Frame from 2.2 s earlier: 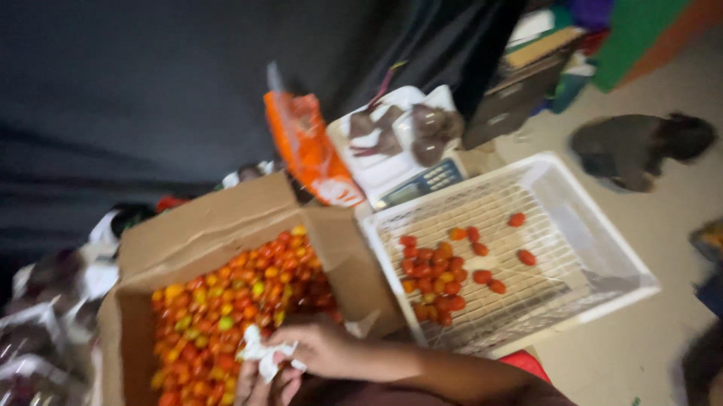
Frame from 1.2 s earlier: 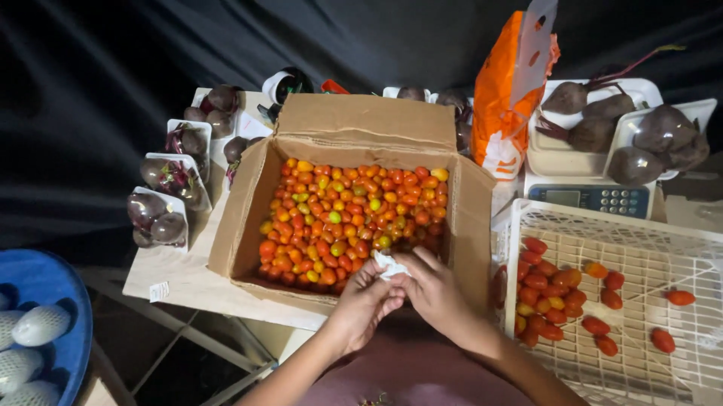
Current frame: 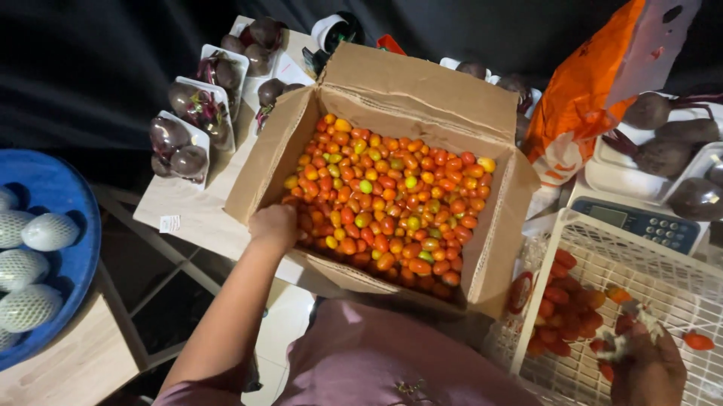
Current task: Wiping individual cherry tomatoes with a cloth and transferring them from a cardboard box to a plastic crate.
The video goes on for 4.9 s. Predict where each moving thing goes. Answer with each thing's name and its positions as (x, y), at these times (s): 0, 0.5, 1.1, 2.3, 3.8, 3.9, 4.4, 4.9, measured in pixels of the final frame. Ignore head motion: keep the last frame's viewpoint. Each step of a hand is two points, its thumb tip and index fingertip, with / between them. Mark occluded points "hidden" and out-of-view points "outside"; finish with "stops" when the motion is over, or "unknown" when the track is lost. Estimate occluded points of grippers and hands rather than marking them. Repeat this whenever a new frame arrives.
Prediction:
white wiping cloth: (633, 329) (479, 253) (430, 255) (448, 264) (433, 279) (435, 279) (440, 276) (444, 258)
orange-red cherry tomato: hidden (377, 234) (429, 268) (447, 278) hidden hidden hidden (442, 281)
left hand: (306, 234)/(291, 217) (379, 253)/(383, 246) (435, 275)/(419, 249) (443, 280)/(442, 254) (422, 257)/(436, 279) (425, 262)/(441, 290) (425, 265)/(449, 300) (428, 261)/(446, 294)
right hand: (635, 323)/(628, 312) (496, 264)/(493, 244) (448, 257)/(433, 234) (464, 256)/(441, 242) (440, 284)/(436, 256) (446, 283)/(439, 259) (455, 274)/(443, 263) (447, 258)/(446, 239)

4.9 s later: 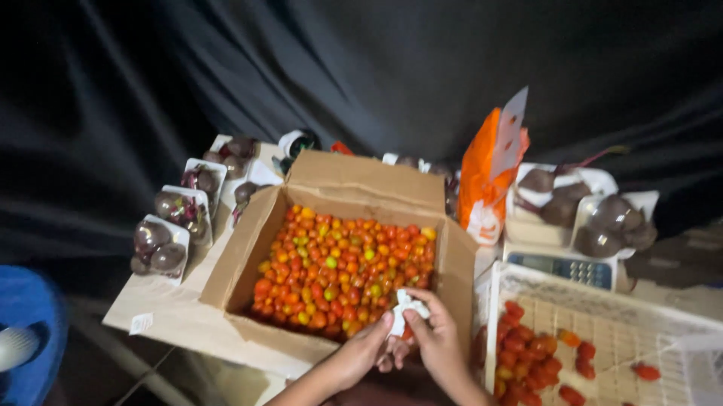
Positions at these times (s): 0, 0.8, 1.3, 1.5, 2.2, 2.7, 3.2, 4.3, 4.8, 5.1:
white wiping cloth: (406, 311) (388, 295) (381, 291) (389, 292) (391, 302) (399, 302) (389, 318) hidden (578, 346) (512, 314)
orange-red cherry tomato: (407, 333) hidden hidden hidden hidden (382, 297) hidden (522, 287) hidden hidden
left hand: (390, 314)/(412, 345) (380, 286)/(389, 309) (379, 290)/(384, 321) (388, 297)/(390, 318) (377, 289)/(387, 308) (384, 296)/(387, 297) (394, 314)/(397, 303) (356, 290)/(363, 281) (362, 316)/(360, 295) (371, 336)/(342, 320)
right hand: (408, 310)/(406, 295) (390, 293)/(386, 280) (384, 300)/(377, 283) (396, 292)/(387, 281) (379, 308)/(376, 285) (397, 297)/(386, 285) (389, 301)/(377, 295) (525, 285)/(513, 279) (572, 358)/(590, 336) (508, 328)/(509, 301)

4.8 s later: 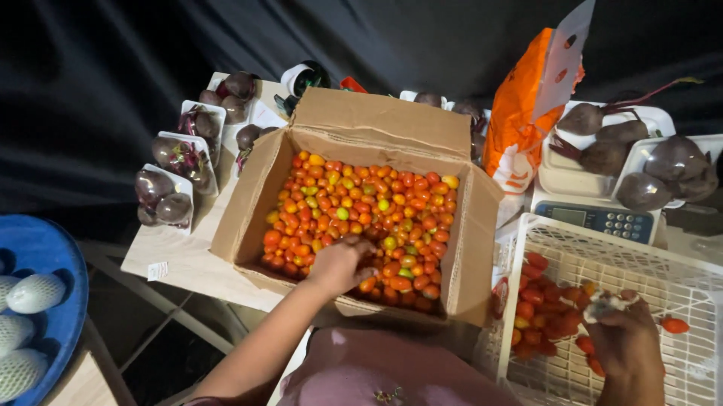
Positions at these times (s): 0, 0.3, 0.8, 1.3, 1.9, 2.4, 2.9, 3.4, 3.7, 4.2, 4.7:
white wiping cloth: (606, 307) (538, 274) (442, 247) (401, 256) (408, 246) (407, 256) (402, 257) (408, 259) (412, 256) (406, 263) (411, 263)
left hand: (375, 271)/(373, 249) (385, 291)/(354, 274) (399, 256)/(404, 266) (395, 249)/(406, 261) (403, 257)/(412, 272) (397, 249)/(403, 261) (394, 248)/(402, 262) (399, 252)/(406, 266) (393, 252)/(397, 259) (385, 244)/(393, 260) (409, 271)/(409, 256)
right hand: (597, 318)/(621, 297) (531, 289)/(536, 260) (441, 260)/(443, 236) (410, 265)/(400, 248) (420, 252)/(410, 244) (409, 253)/(403, 246) (405, 255)/(402, 247) (406, 258)/(407, 251) (413, 252)/(413, 247) (399, 263)/(402, 259) (409, 255)/(409, 251)

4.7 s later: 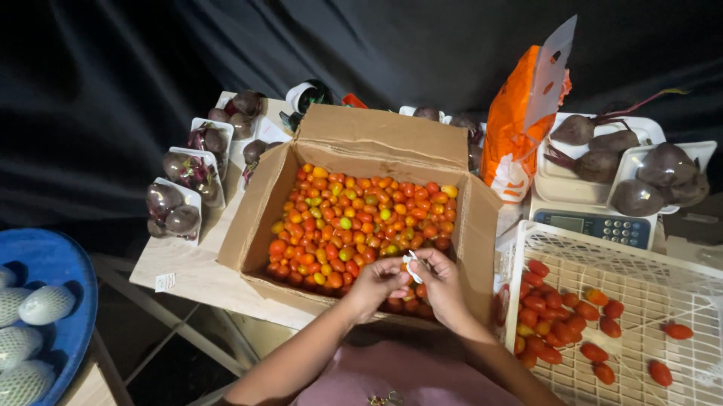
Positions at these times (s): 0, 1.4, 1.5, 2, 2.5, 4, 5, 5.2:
white wiping cloth: (412, 266) (397, 265) (402, 265) (402, 271) (390, 262) (341, 242) (383, 264) (383, 259)
orange cherry tomato: (404, 268) (412, 270) (417, 269) (412, 278) (403, 270) (578, 294) stops
left hand: (410, 275)/(410, 261) (402, 264)/(402, 248) (398, 262)/(404, 249) (404, 267)/(411, 271) (392, 258)/(401, 264) (324, 234)/(346, 241) (373, 264)/(393, 269) (385, 273)/(395, 265)
right hand: (410, 259)/(410, 254) (419, 257)/(412, 251) (424, 255)/(416, 248) (412, 260)/(413, 261) (409, 264)/(402, 254) (435, 267)/(433, 257) (391, 261)/(389, 246) (389, 261)/(387, 249)

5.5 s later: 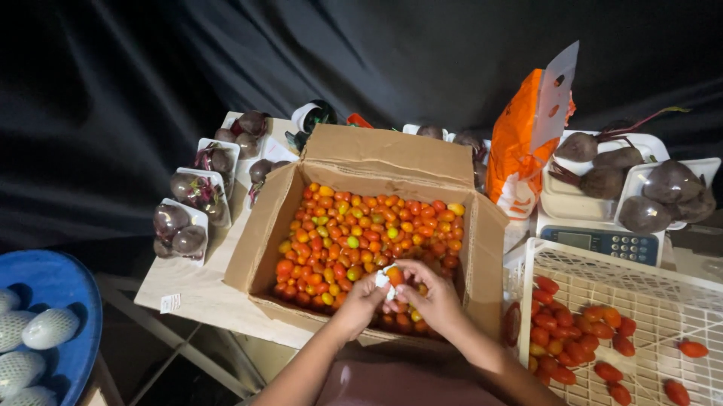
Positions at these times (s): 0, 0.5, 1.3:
right hand: (402, 288)/(397, 267) (394, 295)/(398, 274) (395, 296)/(400, 284)

